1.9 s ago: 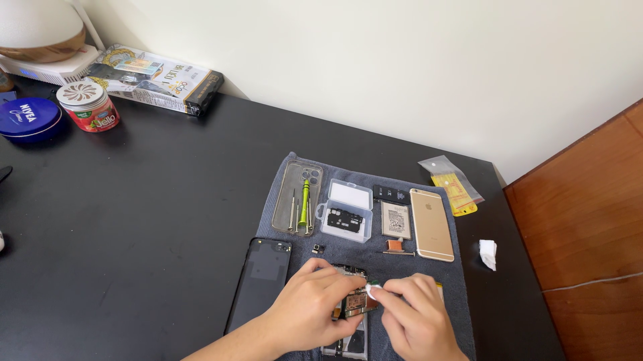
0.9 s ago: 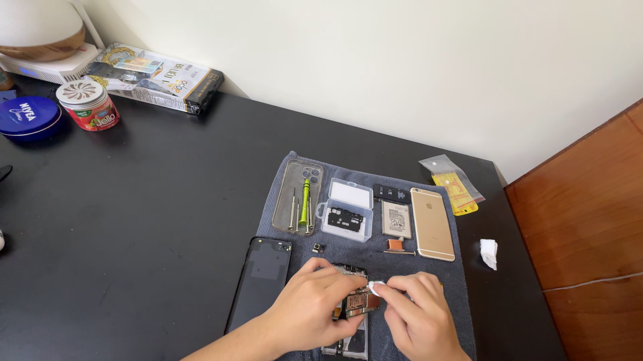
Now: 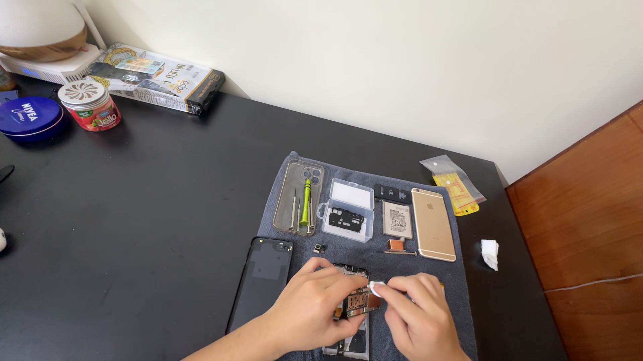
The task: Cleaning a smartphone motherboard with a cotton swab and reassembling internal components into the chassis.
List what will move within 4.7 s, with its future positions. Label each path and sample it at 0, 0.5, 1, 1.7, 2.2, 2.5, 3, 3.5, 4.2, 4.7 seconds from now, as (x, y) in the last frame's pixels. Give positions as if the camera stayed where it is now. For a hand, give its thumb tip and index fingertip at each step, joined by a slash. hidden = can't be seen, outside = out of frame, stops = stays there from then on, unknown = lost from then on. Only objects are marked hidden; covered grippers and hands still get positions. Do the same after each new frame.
small white cotton wad: (376, 287) (374, 289) (373, 294) (361, 298) (373, 290) (374, 290) (373, 290) (375, 291) (367, 300) (372, 296)
right hand: (397, 296)/(378, 287) (395, 295)/(376, 288) (396, 303)/(377, 294) (380, 307)/(364, 297) (396, 297)/(375, 289) (397, 296)/(376, 288) (396, 297)/(375, 289) (398, 299)/(378, 290) (388, 305)/(370, 300) (392, 300)/(373, 294)

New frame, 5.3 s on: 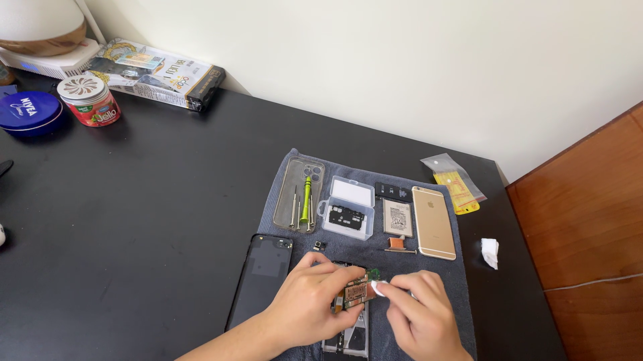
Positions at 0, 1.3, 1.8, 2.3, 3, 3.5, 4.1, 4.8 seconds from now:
small white cotton wad: (378, 287) (375, 292) (368, 300) (375, 293) (380, 287) (371, 291) (369, 294) (375, 291)
right hand: (399, 292)/(379, 287) (397, 295)/(376, 290) (386, 305)/(370, 300) (395, 298)/(374, 291) (399, 292)/(382, 286) (393, 299)/(374, 290) (390, 301)/(371, 292) (396, 297)/(376, 289)

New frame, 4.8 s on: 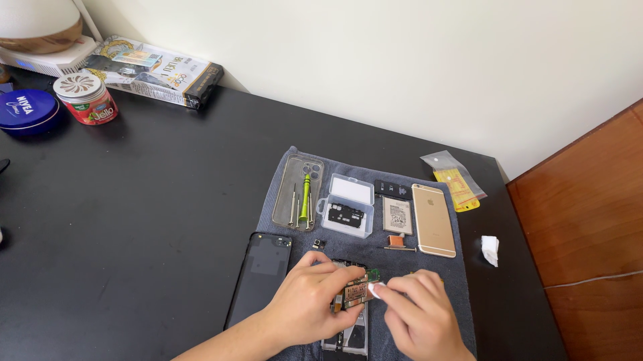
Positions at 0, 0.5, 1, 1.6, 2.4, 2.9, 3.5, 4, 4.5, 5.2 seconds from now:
smartphone motherboard with copper shielding: (357, 291) (357, 289) (356, 295) (358, 294) (358, 295) (359, 298) (358, 298) (357, 309) (359, 291) (356, 290)
small white cotton wad: (375, 289) (367, 300) (359, 295) (358, 302) (361, 307) (374, 288) (373, 289) (359, 298) (394, 277) (375, 288)
left hand: (360, 302)/(362, 273) (360, 301)/(361, 271) (360, 304)/(364, 279) (355, 304)/(363, 280) (357, 306)/(365, 278) (361, 310)/(366, 281) (360, 310)/(365, 281) (359, 315)/(366, 289) (360, 306)/(364, 274) (359, 303)/(362, 272)
right hand: (395, 295)/(376, 287) (384, 305)/(368, 300) (380, 305)/(363, 293) (372, 310)/(357, 301) (380, 314)/(362, 309) (397, 294)/(377, 287) (397, 296)/(377, 289) (378, 306)/(363, 297) (414, 284)/(397, 274) (397, 293)/(377, 286)

